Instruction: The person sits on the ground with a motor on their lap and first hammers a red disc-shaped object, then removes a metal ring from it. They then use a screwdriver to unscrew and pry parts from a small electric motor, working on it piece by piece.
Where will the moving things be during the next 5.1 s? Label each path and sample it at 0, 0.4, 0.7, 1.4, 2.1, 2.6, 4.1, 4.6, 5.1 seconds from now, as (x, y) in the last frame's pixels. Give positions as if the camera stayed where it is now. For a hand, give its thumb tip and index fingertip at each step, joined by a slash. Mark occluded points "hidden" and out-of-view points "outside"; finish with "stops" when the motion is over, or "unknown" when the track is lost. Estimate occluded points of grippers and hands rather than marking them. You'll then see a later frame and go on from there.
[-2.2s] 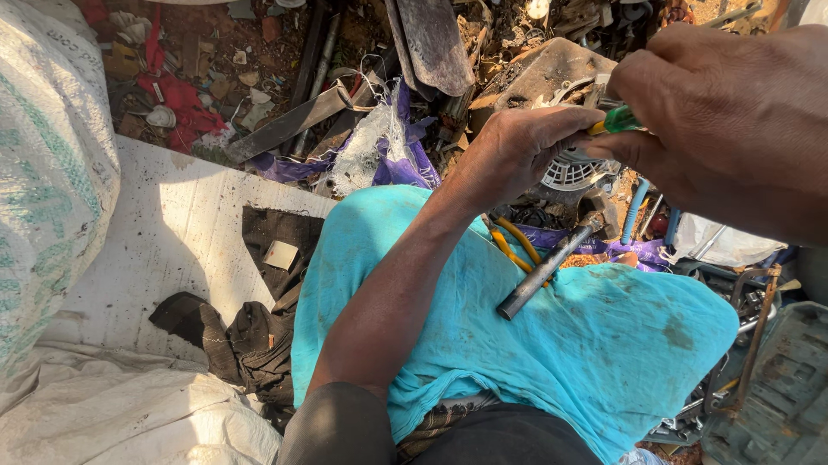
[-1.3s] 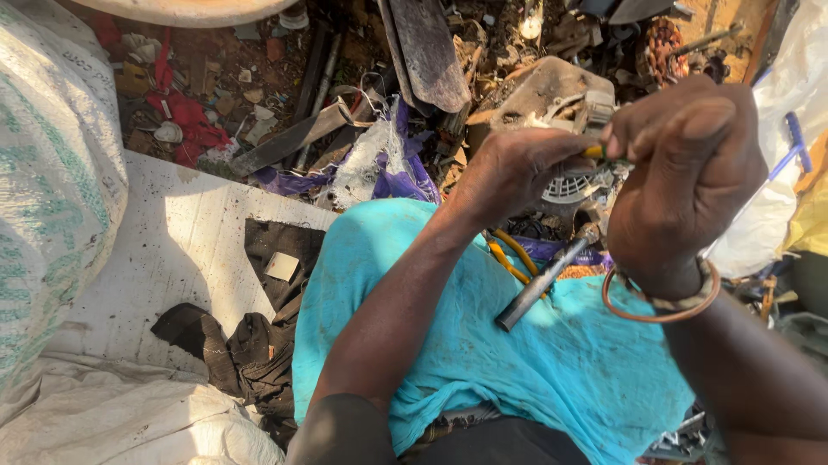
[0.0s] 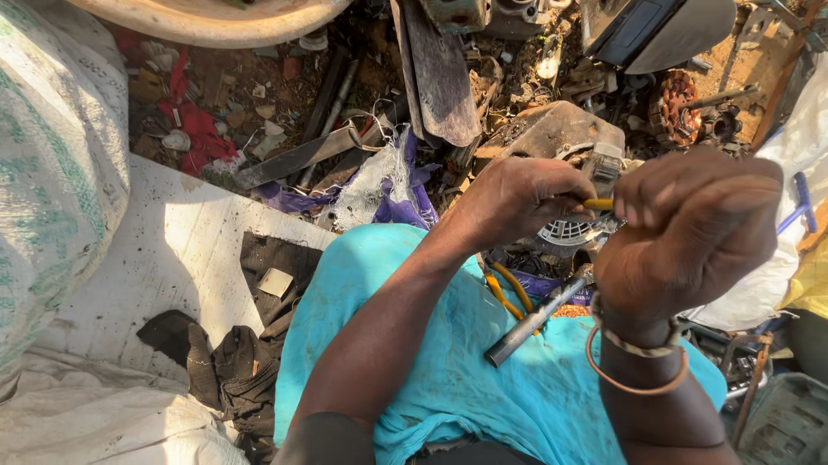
green-handled screwdriver with yellow shaft: (605, 204) (595, 206) (615, 190) (617, 172) (617, 189) (620, 187) outside outside (714, 310)
small electric motor with white plastic grille: (577, 199) (576, 198) (578, 199) (573, 208) (579, 204) (583, 204) (587, 181) (586, 179) (573, 179)
left hand: (583, 211)/(589, 192) (579, 217)/(593, 197) (583, 215)/(593, 193) (585, 210)/(588, 191) (597, 216)/(600, 191) (595, 212)/(598, 190) (539, 154)/(542, 148) (549, 172)/(536, 152) (526, 184)/(508, 164)
right hand: (717, 176)/(660, 213) (703, 180)/(645, 206) (737, 141)/(642, 186) (662, 108)/(609, 165) (659, 237)/(633, 190) (637, 242)/(601, 195) outside (692, 448)/(719, 444) (698, 301)/(716, 291)

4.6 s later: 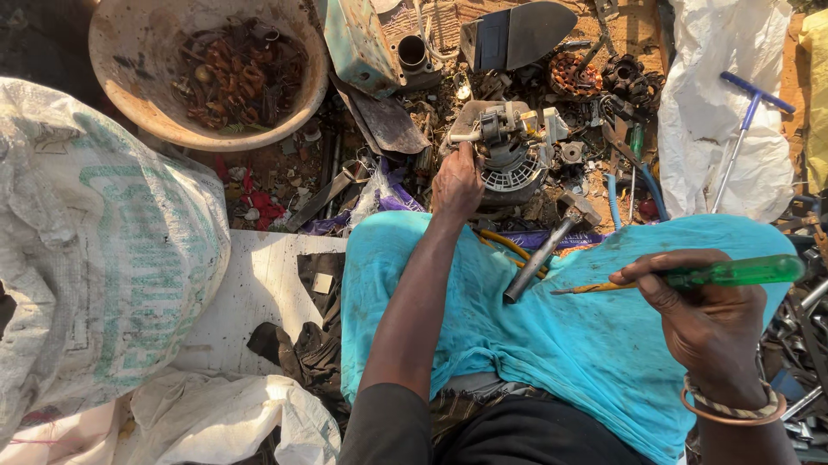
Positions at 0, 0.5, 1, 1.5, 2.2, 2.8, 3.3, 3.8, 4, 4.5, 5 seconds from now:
green-handled screwdriver with yellow shaft: (681, 278) (667, 195) (632, 213) (628, 214) (628, 214) (625, 214) (623, 215) (623, 215) (620, 216) (645, 207) (645, 160)
left hand: (486, 153)/(471, 144) (477, 169)/(462, 163) (470, 186)/(462, 179) (469, 177)/(463, 176) (475, 174)/(464, 173) (476, 177)/(464, 182) (475, 176)/(464, 181) (424, 159)/(420, 167) (235, 203)/(234, 201) (264, 178)/(225, 168) (478, 178)/(465, 178)
right hand: (645, 281)/(656, 265) (651, 194)/(659, 180) (628, 206)/(633, 191) (620, 209)/(624, 194) (620, 211)/(621, 197) (618, 211)/(618, 197) (617, 213)/(616, 199) (618, 212)/(617, 198) (617, 208)/(619, 200) (672, 186)/(649, 190) (657, 165)/(671, 161)

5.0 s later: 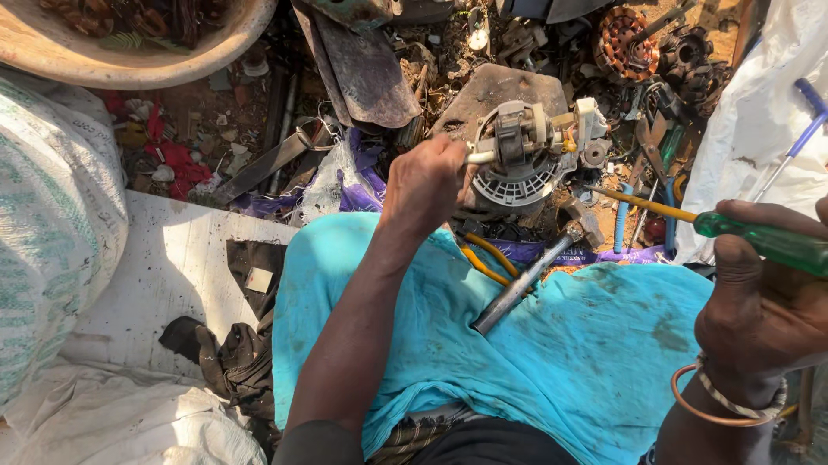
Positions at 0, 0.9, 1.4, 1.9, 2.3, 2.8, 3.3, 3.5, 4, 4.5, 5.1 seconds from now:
green-handled screwdriver with yellow shaft: (712, 223) (731, 179) (611, 97) (594, 60) (584, 38) (530, 61) (600, 111) (637, 103) (692, 76) (665, 78) (626, 64)
small electric motor with white plastic grille: (524, 150) (533, 133) (540, 137) (538, 144) (540, 146) (533, 173) (553, 138) (558, 137) (565, 141) (549, 153) (547, 153)
left hand: (477, 167)/(461, 164) (525, 158)/(509, 115) (547, 148)/(558, 87) (556, 123)/(555, 99) (551, 127)/(556, 102) (545, 129)/(542, 108) (587, 144)/(596, 120) (585, 140)/(594, 117) (583, 140)/(596, 116) (588, 127)/(583, 109) (585, 116)/(579, 74)
right hand: (729, 240)/(746, 233) (746, 200)/(792, 176) (599, 116)/(642, 76) (572, 95)/(602, 27) (585, 84)/outside (507, 75)/(533, 27) (715, 82)/(647, 119) (768, 60)/(682, 104) (759, 11)/(667, 86) (741, 12)/(653, 48) (602, 99)/(614, 63)

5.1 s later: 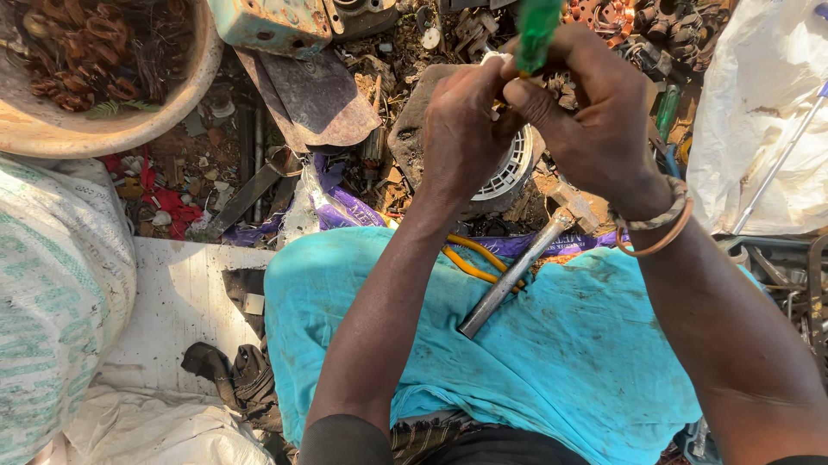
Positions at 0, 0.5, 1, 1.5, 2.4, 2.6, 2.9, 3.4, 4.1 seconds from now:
green-handled screwdriver with yellow shaft: (530, 54) (555, 74) (553, 52) (665, 149) (621, 142) (630, 138) (633, 135) (635, 151) (650, 261)
small electric motor with white plastic grille: (501, 149) (492, 149) (487, 146) (489, 143) (478, 133) (478, 131) (478, 131) (478, 131) (469, 117)
left hand: (536, 103)/(521, 61) (498, 138)/(527, 75) (480, 125)/(503, 68) (482, 97)/(490, 95) (474, 96)/(471, 82) (481, 64)/(465, 70) (172, 184)/(150, 189) outside (441, 121)/(435, 120)
right hand: (511, 95)/(521, 53) (509, 116)/(530, 71) (525, 95)/(531, 72) (623, 164)/(637, 152) (595, 159)/(602, 146) (601, 156)/(609, 142) (604, 153)/(610, 142) (611, 167)/(628, 147) (658, 271)/(660, 245)

